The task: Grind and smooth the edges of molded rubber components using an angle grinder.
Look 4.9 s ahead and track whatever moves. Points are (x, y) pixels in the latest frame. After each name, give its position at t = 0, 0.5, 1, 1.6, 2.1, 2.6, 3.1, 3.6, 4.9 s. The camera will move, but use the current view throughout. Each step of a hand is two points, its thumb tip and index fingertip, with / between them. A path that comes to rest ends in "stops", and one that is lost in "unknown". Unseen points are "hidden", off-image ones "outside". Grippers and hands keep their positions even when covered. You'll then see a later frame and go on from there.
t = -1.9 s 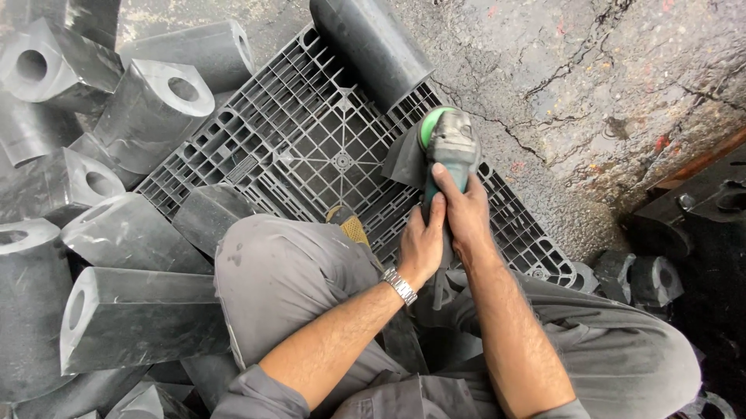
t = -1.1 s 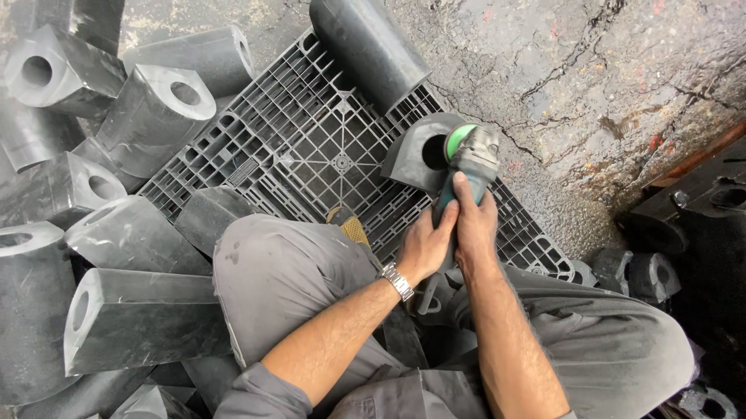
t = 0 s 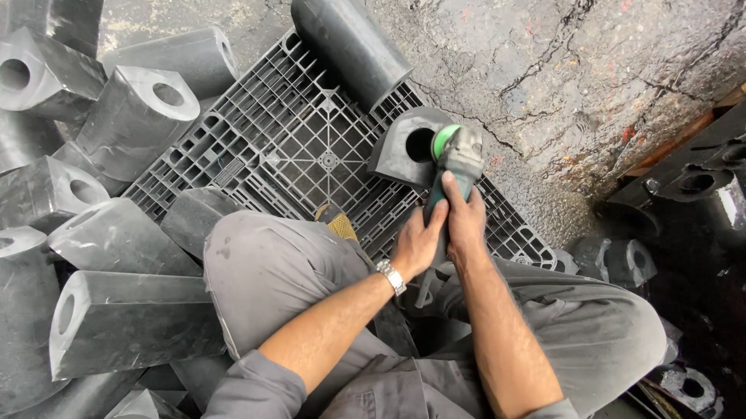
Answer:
angle grinder with green disc: (456, 178) (462, 170) (474, 198) (508, 183) (503, 197) (455, 210) (441, 218) (460, 223) (408, 218)
left hand: (443, 207)/(433, 225) (448, 198)/(436, 215) (460, 227)/(445, 237) (507, 249)/(483, 229) (518, 262)/(493, 242) (450, 245)/(432, 243) (423, 244)/(415, 245) (438, 246)/(422, 240) (396, 246)/(374, 246)
right hand: (449, 177)/(447, 178) (457, 167)/(452, 168) (471, 196)/(466, 195) (487, 194)/(500, 185) (489, 216)/(498, 196) (433, 219)/(450, 209) (418, 221)/(433, 216) (435, 225)/(447, 220) (393, 223)/(406, 217)

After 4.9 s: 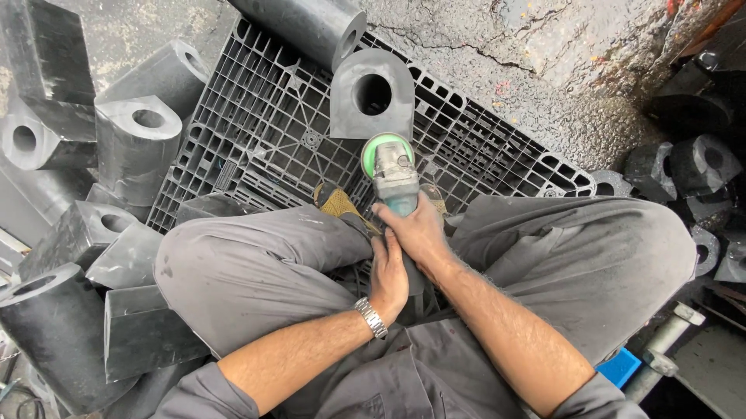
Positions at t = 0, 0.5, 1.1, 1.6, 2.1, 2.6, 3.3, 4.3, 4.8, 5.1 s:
angle grinder with green disc: (399, 198) (414, 197) (427, 196) (441, 187) (442, 182) (469, 205) (431, 190) (428, 170) (448, 174) (426, 165)
left hand: (390, 230)/(377, 232) (399, 231)/(391, 232) (412, 224)/(413, 229) (425, 218)/(422, 224) (423, 215)/(419, 216) (450, 235)/(444, 247) (417, 227)/(426, 230) (418, 209)/(430, 216) (427, 207)/(431, 218) (416, 204)/(425, 210)
right hand: (377, 208)/(396, 198) (391, 203)/(410, 198) (402, 199)/(421, 197) (413, 191)/(433, 186) (417, 189)/(435, 186) (443, 206)/(456, 204) (400, 204)/(425, 193) (399, 187)/(421, 174) (416, 185)/(442, 178) (394, 182)/(421, 170)

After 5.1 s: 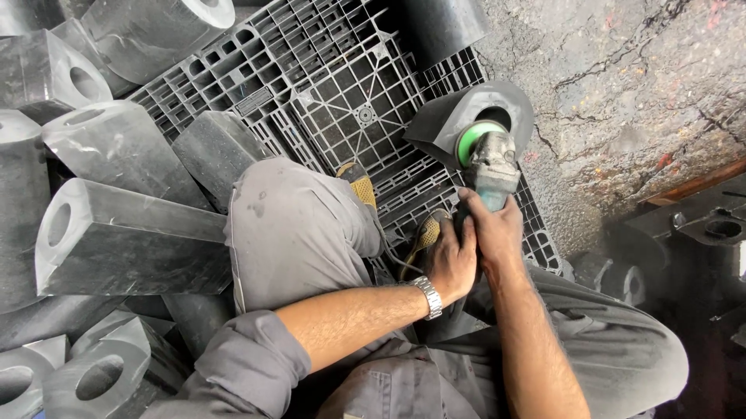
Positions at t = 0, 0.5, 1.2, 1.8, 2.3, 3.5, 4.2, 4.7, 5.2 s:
angle grinder with green disc: (493, 190) (495, 181) (490, 173) (522, 175) (522, 184) (524, 195) (514, 209) (516, 206) (507, 212)
left hand: (470, 220)/(457, 225) (475, 213)/(465, 223) (470, 212)/(457, 216) (496, 198)/(472, 199) (500, 213)/(478, 212) (499, 223)/(482, 235) (494, 240)/(470, 239) (492, 237)/(469, 239) (481, 236)/(469, 244)
right hand: (463, 191)/(480, 191) (468, 187)/(485, 184) (463, 182)/(482, 175) (497, 171)/(505, 171) (498, 183)/(505, 182) (500, 195)/(505, 193) (490, 211)/(499, 208) (493, 206)/(500, 204) (482, 212)/(493, 210)

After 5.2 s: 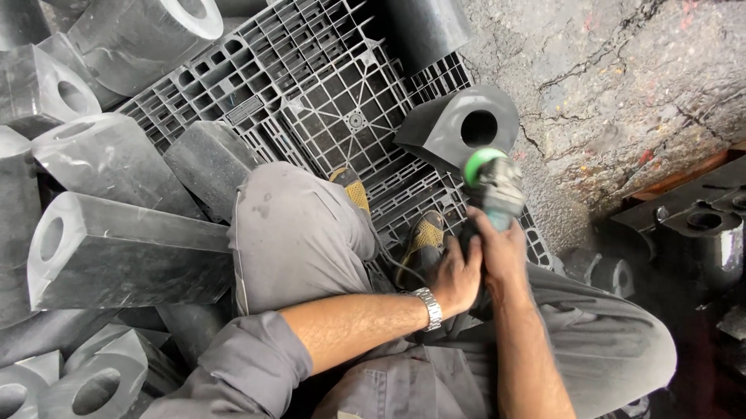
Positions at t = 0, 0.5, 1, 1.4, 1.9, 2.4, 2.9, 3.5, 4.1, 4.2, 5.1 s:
angle grinder with green disc: (497, 211) (505, 216) (476, 206) (510, 160) (492, 148) (504, 149) (473, 214) (498, 227) (476, 234) (484, 227) (493, 240)
left hand: (472, 234)/(460, 243) (482, 244)/(465, 254) (468, 239)/(455, 239) (488, 194)/(473, 204) (481, 185)/(471, 198) (483, 180)/(469, 193) (463, 253)/(452, 251) (482, 259)/(464, 264) (464, 270)/(444, 267) (467, 256)/(449, 262) (477, 270)/(456, 269)
right hand: (472, 211)/(483, 209) (479, 217)/(490, 219) (453, 214)/(469, 205) (483, 162)/(493, 160) (467, 159)/(485, 152) (478, 150)/(491, 148) (448, 224)/(462, 214) (476, 230)/(482, 228) (455, 240)/(465, 236) (464, 231)/(471, 226) (477, 237)/(481, 233)

